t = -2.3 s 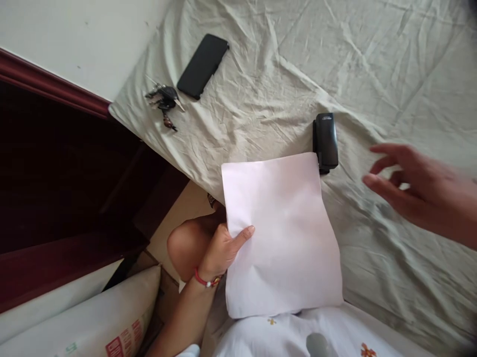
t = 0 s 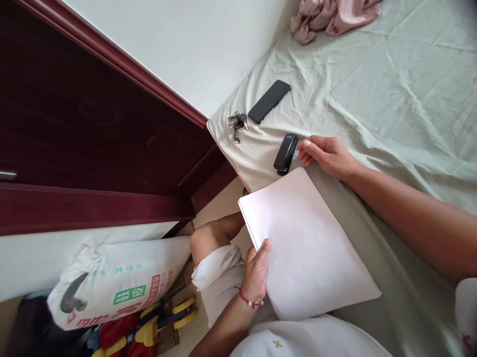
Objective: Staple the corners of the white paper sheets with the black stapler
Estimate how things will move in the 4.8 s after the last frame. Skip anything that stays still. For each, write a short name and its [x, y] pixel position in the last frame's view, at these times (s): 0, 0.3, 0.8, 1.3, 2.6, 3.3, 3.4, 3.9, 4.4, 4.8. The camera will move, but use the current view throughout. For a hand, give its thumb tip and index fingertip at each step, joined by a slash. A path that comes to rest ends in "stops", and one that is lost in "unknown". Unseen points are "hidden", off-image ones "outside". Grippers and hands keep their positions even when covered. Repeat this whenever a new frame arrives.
stack of white paper sheets: [306, 246] [291, 251] [306, 238] [357, 233] [341, 211] [344, 212] [349, 213] [347, 223] [360, 233] [362, 232]
left hand: [269, 239]/[271, 238] [255, 245]/[260, 242] [270, 245]/[277, 237] [314, 300]/[321, 283] [300, 223]/[294, 220] [286, 216]/[269, 207] [280, 215]/[260, 203] [279, 214]/[275, 215] [275, 212]/[267, 202] [275, 212]/[259, 195]
right hand: [302, 142]/[297, 153] [293, 159]/[298, 174] [307, 170]/[312, 161] [342, 183]/[342, 186] [340, 174]/[333, 164] [345, 170]/[339, 166] [345, 169]/[341, 171] [343, 171]/[338, 173] [344, 172]/[338, 172] [343, 173]/[336, 164]

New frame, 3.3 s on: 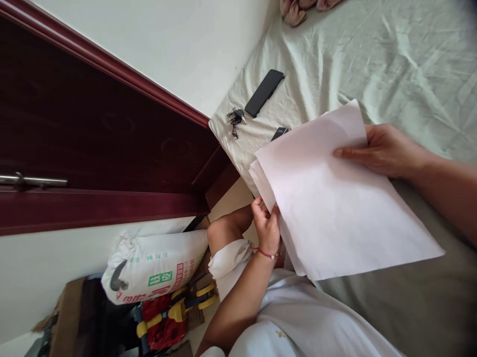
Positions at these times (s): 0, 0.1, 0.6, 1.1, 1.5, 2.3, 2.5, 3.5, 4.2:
stack of white paper sheets: [335, 196] [341, 196] [340, 207] [352, 215] [354, 215] [344, 214] [343, 213] [338, 209] [280, 180]
left hand: [279, 203]/[265, 195] [273, 202]/[256, 193] [272, 201]/[270, 203] [269, 200]/[263, 192] [269, 200]/[255, 186] [267, 201]/[267, 193] [278, 202]/[270, 191] [280, 200]/[274, 191] [246, 197]/[250, 189]
right hand: [333, 153]/[332, 151] [334, 152]/[334, 156] [332, 155]/[332, 158] [332, 155]/[331, 157] [331, 156]/[328, 149] [331, 154]/[330, 153] [331, 154]/[329, 154] [334, 151]/[336, 137] [342, 183]/[332, 180]

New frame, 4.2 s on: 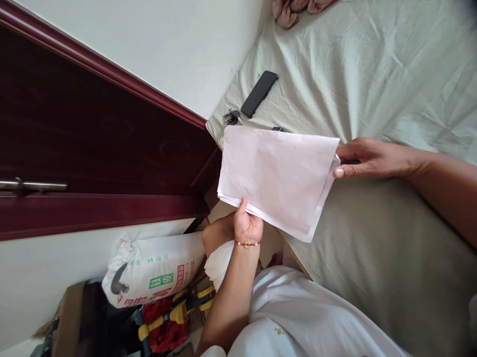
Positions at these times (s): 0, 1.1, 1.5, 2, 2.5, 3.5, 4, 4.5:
stack of white paper sheets: [276, 178] [290, 142] [305, 141] [306, 155] [299, 176] [284, 135] [275, 140] [279, 144]
left hand: [244, 196]/[248, 188] [244, 194]/[235, 183] [234, 190]/[226, 181] [247, 185]/[245, 178] unknown
right hand: [333, 179]/[326, 177] [337, 155]/[326, 140] [359, 151]/[355, 140] [336, 162]/[332, 153] [348, 179]/[329, 161] [337, 162]/[327, 154] unknown

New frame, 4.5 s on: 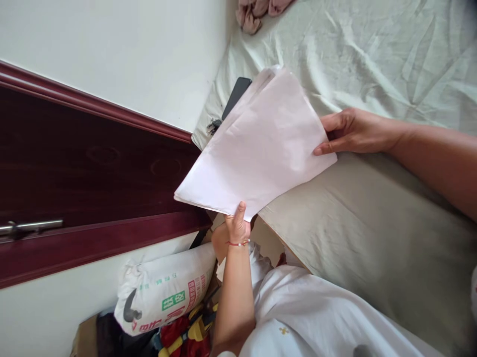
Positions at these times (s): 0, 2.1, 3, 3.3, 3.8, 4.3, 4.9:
stack of white paper sheets: [259, 147] [266, 152] [340, 224] [346, 216] [341, 200] [352, 203] [366, 205]
black stapler: [255, 150] [255, 150] [255, 150] [255, 150] [255, 151] [255, 156] [255, 163]
left hand: [243, 201]/[229, 189] [239, 203]/[244, 196] [278, 213]/[283, 213] [246, 174]/[255, 184] [258, 156]/[251, 165] unknown
right hand: [318, 155]/[299, 144] [349, 88]/[310, 134] [323, 175]/[318, 177] [322, 171]/[335, 170] [316, 156]/[330, 160] [314, 150]/[322, 154] [323, 145]/[323, 150]

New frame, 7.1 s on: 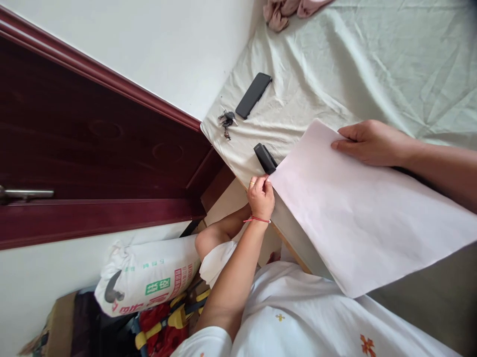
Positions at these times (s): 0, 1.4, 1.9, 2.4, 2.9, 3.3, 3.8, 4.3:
stack of white paper sheets: [361, 206] [358, 193] [358, 204] [345, 214] [337, 210] [336, 207] [347, 209] [347, 207]
left hand: [267, 179]/[271, 178] [263, 185]/[269, 165] [259, 179]/[256, 173] [286, 220]/[287, 232] [285, 221]/[283, 226] [285, 217]/[286, 210] [285, 218]/[282, 209] [275, 215]/[276, 212]
right hand: [333, 146]/[352, 149] [337, 139]/[355, 144] [332, 150]/[338, 157] unknown

